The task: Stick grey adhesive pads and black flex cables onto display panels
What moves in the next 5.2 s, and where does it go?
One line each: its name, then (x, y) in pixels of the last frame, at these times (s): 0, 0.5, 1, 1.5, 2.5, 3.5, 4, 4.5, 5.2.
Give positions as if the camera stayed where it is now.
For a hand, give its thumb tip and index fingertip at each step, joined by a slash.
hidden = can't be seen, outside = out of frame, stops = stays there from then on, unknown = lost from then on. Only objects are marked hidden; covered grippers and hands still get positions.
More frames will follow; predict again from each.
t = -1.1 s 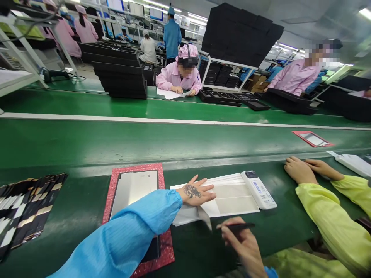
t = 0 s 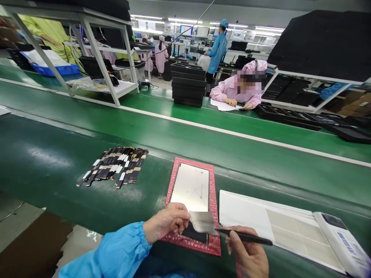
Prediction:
black tweezers: (246, 236) (246, 242) (231, 243) (228, 251) stops
grey adhesive pad: (202, 222) (202, 220) (193, 225) (191, 229) (192, 229) stops
left hand: (191, 217)/(186, 218) (196, 219)/(187, 215) (180, 226)/(178, 216) (177, 225)/(179, 218) (181, 225)/(180, 219) (179, 224)/(181, 219) (180, 225)/(182, 225) (179, 225)/(181, 228) (179, 224)/(183, 225)
right hand: (228, 234)/(233, 232) (227, 238)/(232, 235) (218, 234)/(219, 237) (215, 241)/(213, 243) stops

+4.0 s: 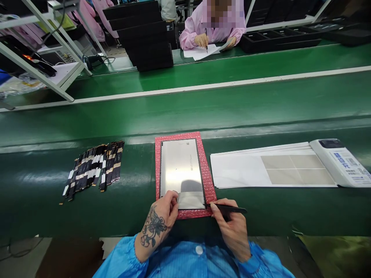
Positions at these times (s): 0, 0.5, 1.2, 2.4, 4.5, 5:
grey adhesive pad: (191, 200) (191, 200) (191, 200) (191, 201) (183, 203) (183, 203)
left hand: (175, 203)/(178, 201) (174, 204)/(178, 205) (174, 202)/(179, 201) (176, 218)/(180, 203) (173, 204)/(166, 182) (101, 188)/(103, 186)

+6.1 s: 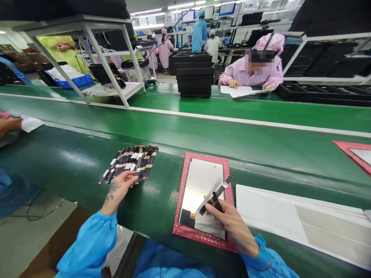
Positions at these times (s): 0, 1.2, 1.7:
black tweezers: (217, 202) (197, 207) (197, 207)
black flex cable: (214, 195) (203, 191) (201, 191)
left hand: (140, 174)/(135, 174) (187, 222)/(191, 218) (187, 222)/(191, 218)
right hand: (204, 203)/(208, 213) (198, 209)/(197, 213) (197, 209)/(197, 214)

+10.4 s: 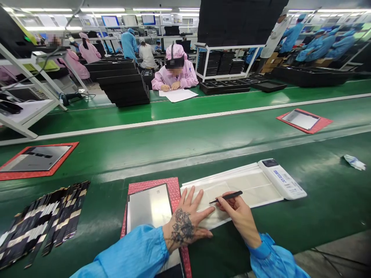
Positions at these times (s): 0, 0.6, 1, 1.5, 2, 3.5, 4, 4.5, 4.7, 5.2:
black tweezers: (227, 197) (226, 196) (223, 232) (228, 234) (210, 242) hidden (214, 235) (208, 243) (207, 245) (205, 243)
grey adhesive pad: (196, 209) (196, 209) (185, 233) (172, 247) (137, 268) outside (160, 255) (148, 264) stops
left hand: (212, 238)/(215, 206) (207, 188)/(215, 190) (207, 196)/(217, 192) (162, 228)/(158, 235) (143, 259)/(142, 261) outside (154, 256)/(145, 264) (145, 262)/outside stops
right hand: (218, 197)/(221, 196) (218, 195)/(221, 194) (207, 239)/(208, 235) (214, 238)/(221, 229) (194, 248)/(206, 237) unknown

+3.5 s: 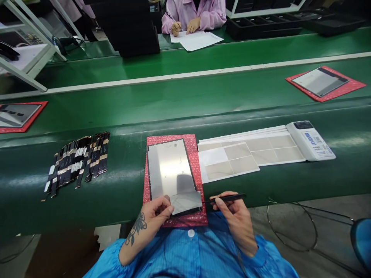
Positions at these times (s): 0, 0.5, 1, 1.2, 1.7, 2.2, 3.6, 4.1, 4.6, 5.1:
black tweezers: hidden (231, 180) (226, 185) (225, 186) (223, 185) (221, 197) (221, 204) stops
grey adhesive pad: (186, 202) (188, 183) (181, 187) (182, 188) (182, 188) (184, 204) stops
left hand: (175, 203)/(167, 214) (179, 188)/(169, 193) (171, 191)/(162, 201) (171, 191)/(163, 201) (172, 190)/(163, 201) (171, 208)/(165, 219) (170, 209)/(167, 220) (171, 210)/(167, 221) (171, 210)/(166, 220) (168, 214)/(169, 212)

